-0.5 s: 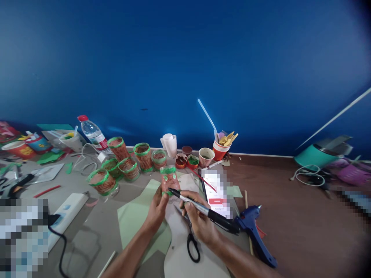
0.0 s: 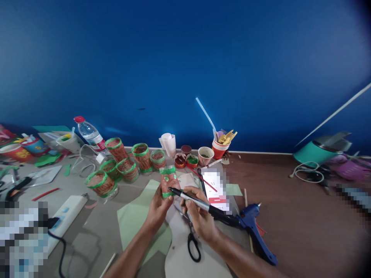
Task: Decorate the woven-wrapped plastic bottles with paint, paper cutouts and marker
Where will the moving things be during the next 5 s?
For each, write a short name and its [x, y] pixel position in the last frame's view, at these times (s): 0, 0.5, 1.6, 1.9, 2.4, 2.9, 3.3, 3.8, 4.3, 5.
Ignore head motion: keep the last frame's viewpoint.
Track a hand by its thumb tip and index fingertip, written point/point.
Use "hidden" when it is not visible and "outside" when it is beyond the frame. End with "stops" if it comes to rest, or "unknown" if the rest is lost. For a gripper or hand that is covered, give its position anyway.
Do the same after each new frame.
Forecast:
woven-wrapped plastic bottle with green rims and paper eyes: [169, 181] [169, 181] [169, 181] [169, 181] [167, 180] [161, 179] stops
black and silver marker: [202, 205] [204, 198] [200, 194] [200, 194] [201, 192] [185, 202] [169, 203] [168, 208] [154, 218] [154, 218]
right hand: [188, 200]/[184, 192] [188, 198]/[184, 193] [187, 198]/[183, 193] [187, 197]/[183, 193] [195, 192]/[191, 182] [182, 202]/[176, 185] [183, 205]/[171, 191] [176, 202]/[171, 197] [179, 207]/[174, 203] [198, 175]/[200, 167]

